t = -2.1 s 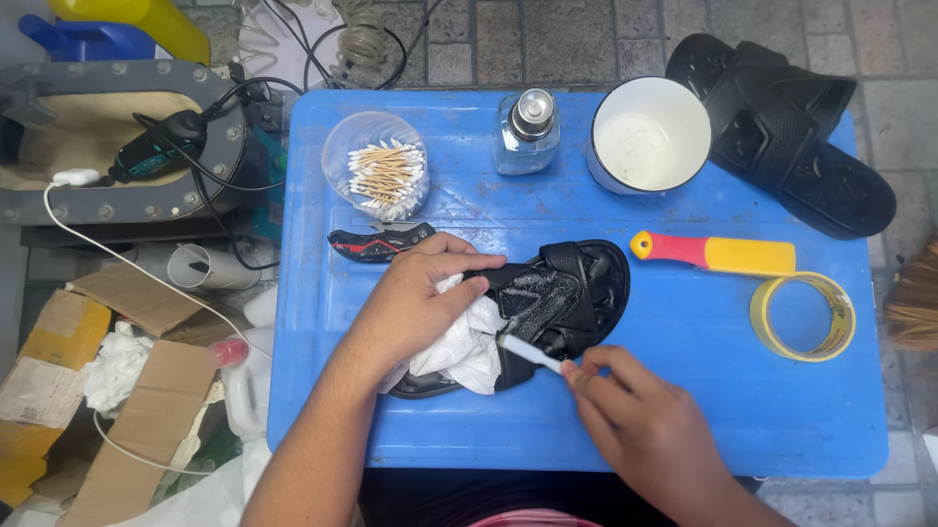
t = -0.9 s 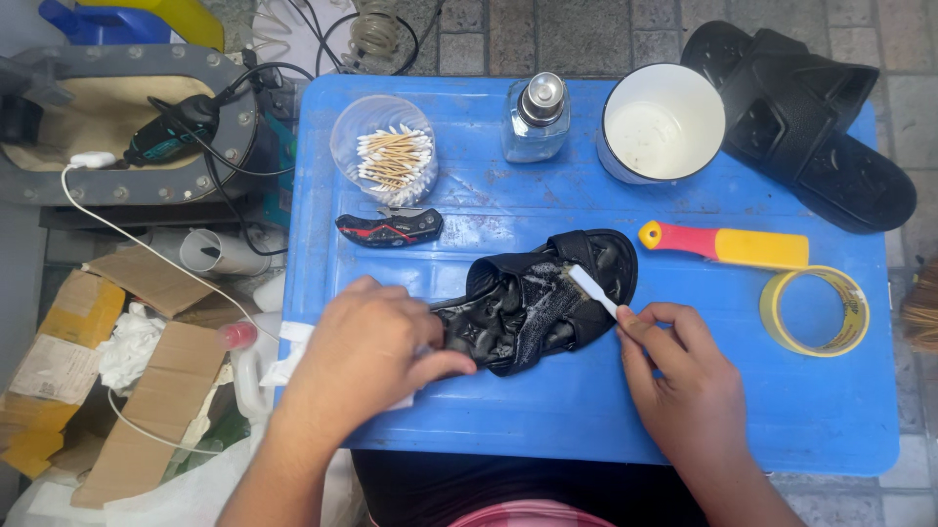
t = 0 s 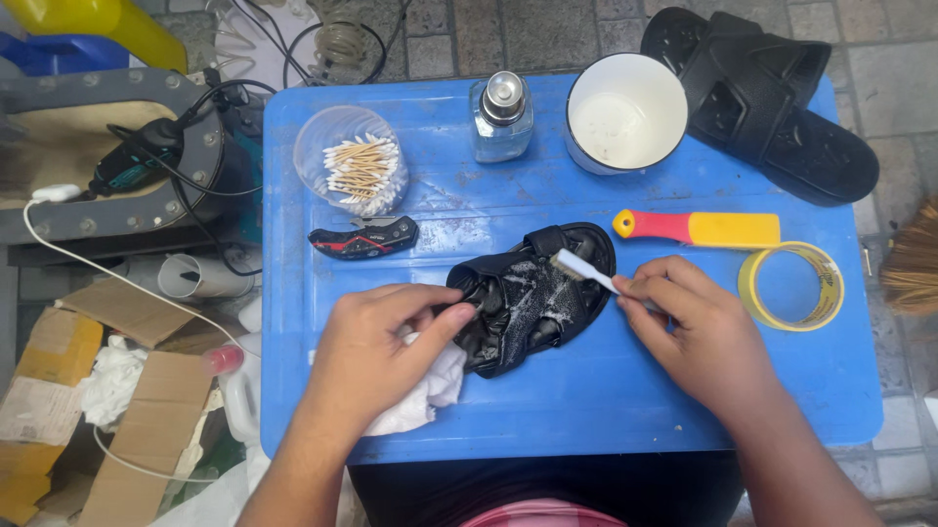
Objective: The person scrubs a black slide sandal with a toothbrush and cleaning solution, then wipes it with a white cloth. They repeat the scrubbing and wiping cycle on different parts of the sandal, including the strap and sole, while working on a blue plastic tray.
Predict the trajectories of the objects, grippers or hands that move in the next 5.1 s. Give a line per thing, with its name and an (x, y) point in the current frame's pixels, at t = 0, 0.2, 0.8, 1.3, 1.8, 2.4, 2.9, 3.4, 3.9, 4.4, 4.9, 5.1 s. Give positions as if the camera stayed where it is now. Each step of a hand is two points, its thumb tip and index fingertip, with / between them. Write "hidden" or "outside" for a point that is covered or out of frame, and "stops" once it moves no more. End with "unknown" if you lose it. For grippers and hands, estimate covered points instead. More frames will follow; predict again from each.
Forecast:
white toothbrush: (613, 285) (607, 284) (677, 244) (647, 130) (614, 277) (612, 308) (627, 320) (635, 317) (573, 326) (560, 345) (574, 338) (558, 347)
white cloth: (425, 392) (399, 371) (427, 394) (443, 379) (443, 364) (445, 359) (442, 355) (436, 339) (445, 344) (442, 343) stops
left hand: (461, 322)/(455, 300) (411, 378)/(391, 331) (436, 345)/(449, 346) (517, 327)/(487, 340) (506, 306)/(485, 326) (505, 304)/(478, 323) (496, 290)/(480, 313) (487, 276)/(475, 293) (491, 281)/(487, 299) (491, 279)/(484, 298) stops
right hand: (625, 312)/(625, 291) (610, 300)/(611, 277) (682, 268)/(683, 246) (665, 140)/(661, 137) (628, 292)/(623, 270) (623, 318)/(627, 305) (634, 335)/(642, 326) (642, 323)/(655, 320) (586, 348)/(589, 329) (574, 348)/(583, 343) (576, 348)/(585, 343) (569, 355)/(578, 348)

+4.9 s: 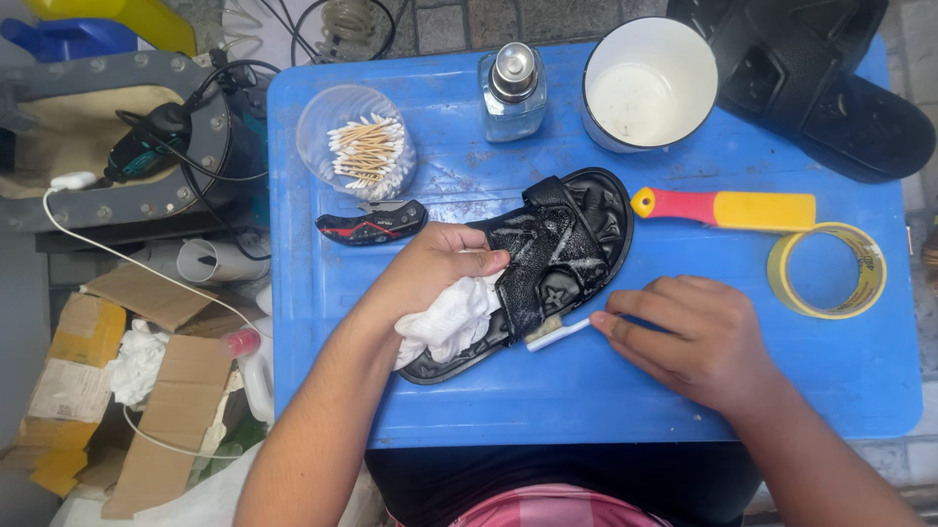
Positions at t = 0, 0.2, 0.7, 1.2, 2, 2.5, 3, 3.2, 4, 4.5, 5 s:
black slide sandal: (520, 278) (519, 278) (525, 282) (524, 284) (538, 276) (540, 279) (542, 279) (545, 280) (525, 268) (504, 284) (504, 285)
white toothbrush: (591, 322) (573, 330) (583, 324) (602, 286) (644, 254) (657, 286) (672, 294) (676, 284) (658, 235) (642, 240) (639, 221)
white cloth: (451, 318) (451, 319) (464, 334) (470, 330) (479, 326) (479, 332) (479, 330) (480, 331) (505, 373) (516, 396) (523, 396)
left hand: (503, 260)/(491, 277) (505, 260)/(492, 277) (517, 274)/(506, 295) (511, 255)/(519, 286) (521, 255)/(527, 285) (522, 258)/(521, 291) (527, 263)/(523, 297) (531, 267)/(527, 296) (533, 286)/(525, 282) (551, 336)/(542, 317) (552, 338)/(536, 338)
right hand: (592, 332)/(602, 327) (585, 339)/(595, 332) (592, 333)/(600, 323) (601, 311)/(609, 303) (649, 274)/(659, 263) (661, 301)/(669, 289) (689, 308)/(692, 298) (687, 298)/(692, 287) (671, 262)/(677, 241) (679, 260)/(680, 235) (672, 226)/(674, 201)

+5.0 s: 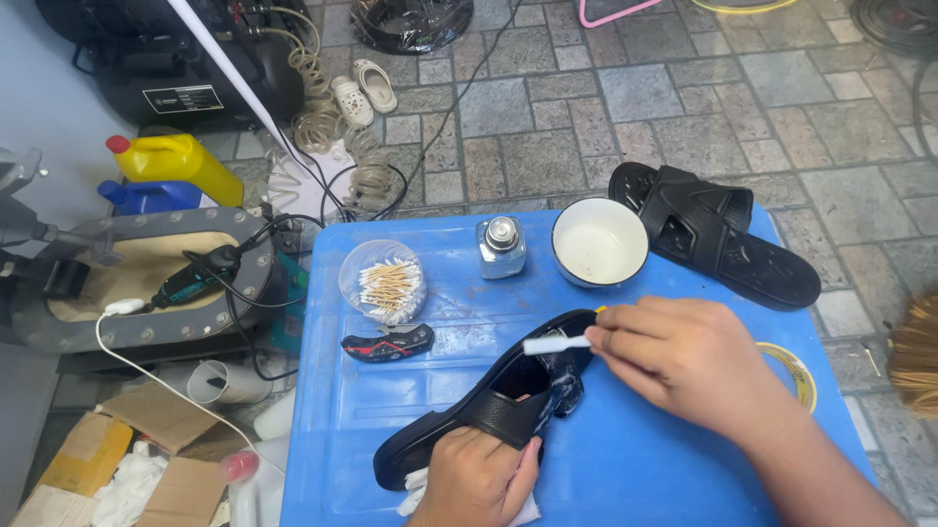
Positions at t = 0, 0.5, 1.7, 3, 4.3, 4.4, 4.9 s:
black slide sandal: (494, 401) (492, 392) (523, 394) (515, 405) (512, 410) (513, 412) (514, 441)
white toothbrush: (586, 341) (595, 339) (637, 298) (608, 286) (536, 356) (522, 352) (524, 369)
white cloth: (516, 506) (502, 499) (411, 428) (479, 449) (461, 456) (464, 463) (455, 512)
left hand: (537, 448)/(524, 449) (521, 429)/(511, 436) (517, 407)/(508, 410) (490, 372)/(492, 383) (508, 391)/(500, 393) (507, 398)/(498, 401) (507, 451)/(491, 453)
right hand: (610, 344)/(607, 326) (610, 362)/(611, 347) (642, 320)/(647, 302) (612, 301)/(609, 291) (543, 365)/(543, 356) (530, 362)/(531, 354) (531, 375)/(533, 369)

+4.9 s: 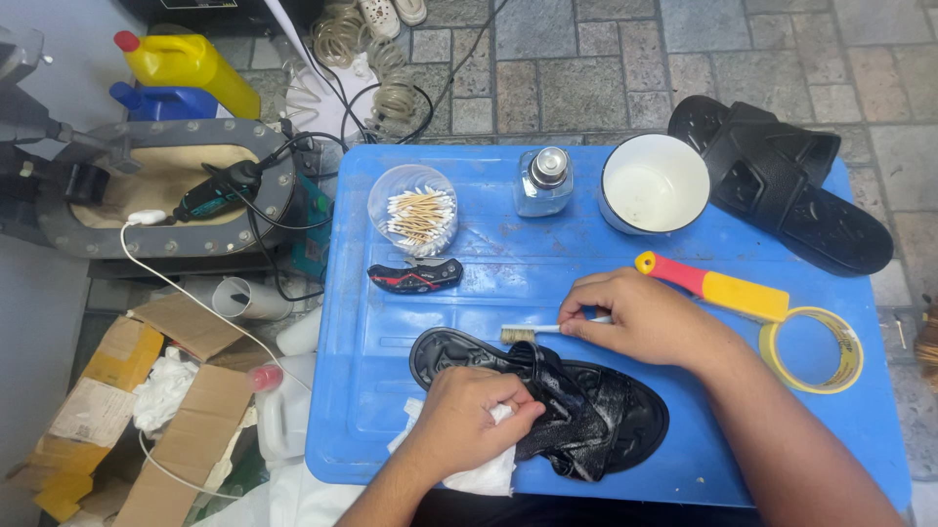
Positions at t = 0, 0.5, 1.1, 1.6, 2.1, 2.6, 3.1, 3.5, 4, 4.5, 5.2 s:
black slide sandal: (545, 401) (543, 403) (543, 407) (541, 405) (536, 379) (541, 354) (543, 356) (537, 351) (583, 354) (583, 354) (525, 361)
white toothbrush: (560, 328) (545, 346) (569, 349) (622, 389) (644, 385) (646, 357) (639, 365) (618, 379) (753, 273) (763, 297) (763, 297)
white cloth: (481, 465) (479, 469) (478, 469) (481, 468) (501, 451) (522, 431) (525, 434) (517, 430) (531, 385) (606, 391) (578, 339)
left hand: (538, 411)/(520, 411) (536, 417)/(517, 414) (536, 416)/(520, 415) (535, 408)/(521, 407) (535, 376)/(527, 375) (538, 354)/(534, 353) (535, 350)/(531, 349) (529, 347)/(527, 346) (483, 360)/(477, 336) (610, 331)/(605, 335) (518, 453)/(493, 384)
right hand: (569, 335)/(570, 328) (564, 356)/(560, 346) (583, 358)/(578, 348) (621, 396)/(618, 384) (658, 399)/(656, 381) (652, 388)/(660, 374) (629, 384)/(632, 369) (636, 394)/(641, 375) (783, 296)/(766, 284) (591, 438)/(636, 349) (573, 386)/(561, 350)

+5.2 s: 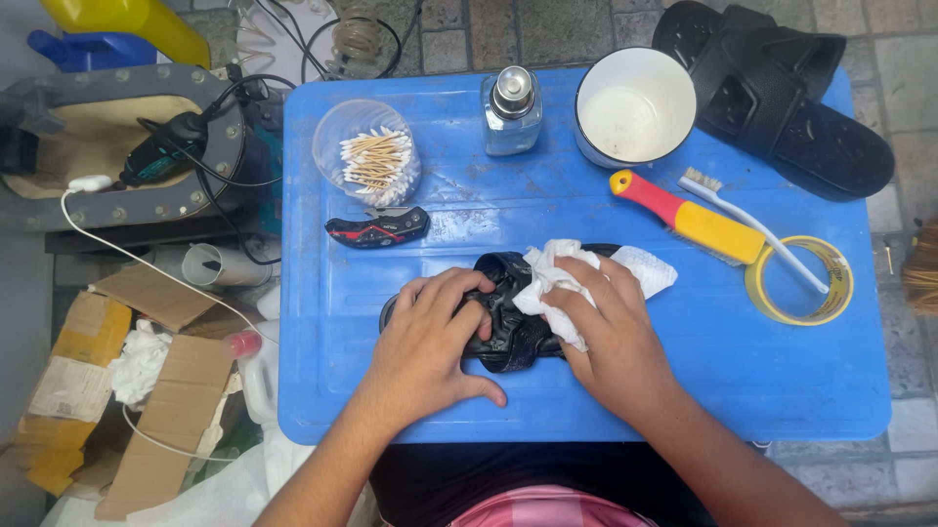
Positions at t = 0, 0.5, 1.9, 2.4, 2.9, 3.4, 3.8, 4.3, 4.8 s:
black slide sandal: (506, 310) (513, 314) (538, 296) (511, 281) (529, 280) (526, 274) (521, 285) stops
white cloth: (564, 285) (579, 353) (667, 306) (562, 301) (514, 337) (515, 339) (614, 278) (640, 269) (604, 298)
left hand: (502, 403)/(474, 335) (502, 390)/(478, 340) (505, 366)/(497, 306) (499, 357)/(490, 299) (472, 356)/(488, 310) (472, 359)/(487, 306) stops
right hand: (559, 334)/(546, 298) (581, 396)/(575, 362) (681, 328)/(690, 292) (543, 348)/(536, 305) (508, 373)/(489, 342) (506, 373)/(497, 355) (596, 299)/(599, 273) (617, 287)/(608, 258) (581, 329)/(568, 290)

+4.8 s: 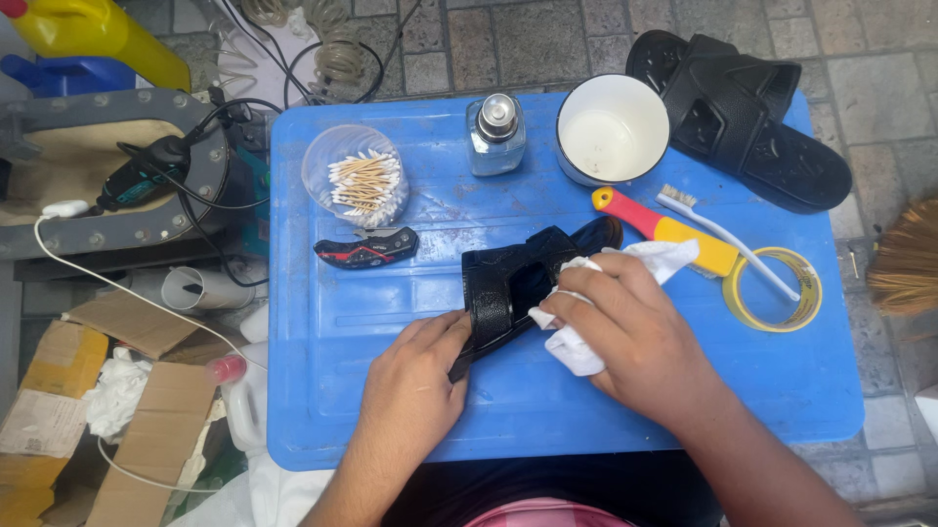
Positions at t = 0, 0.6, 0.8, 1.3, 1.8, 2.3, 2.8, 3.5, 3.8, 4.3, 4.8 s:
black slide sandal: (506, 297) (507, 300) (505, 300) (512, 288) (517, 311) (514, 298) (511, 304) (523, 322) (508, 310) (521, 336) (523, 343)
white cloth: (586, 307) (590, 309) (569, 338) (517, 355) (652, 276) (555, 351) (626, 350) (651, 400) (538, 348) (577, 278) (589, 311)
left hand: (459, 368)/(468, 317) (457, 375)/(472, 313) (458, 379)/(471, 311) (476, 380)/(483, 324) (473, 384)/(488, 316) (463, 380)/(490, 309) (470, 376)/(474, 307) (479, 397)/(483, 314) (493, 409)/(487, 319) (493, 409)/(493, 325) (493, 410)/(494, 327)
right hand: (566, 338)/(552, 301) (554, 336)/(557, 306) (531, 368)/(529, 339) (493, 338)/(505, 323) (690, 243)/(690, 228) (552, 380)/(549, 347) (600, 365)/(624, 353) (615, 403)/(636, 373) (549, 388)/(543, 341) (580, 280)/(582, 249) (591, 353)/(574, 302)

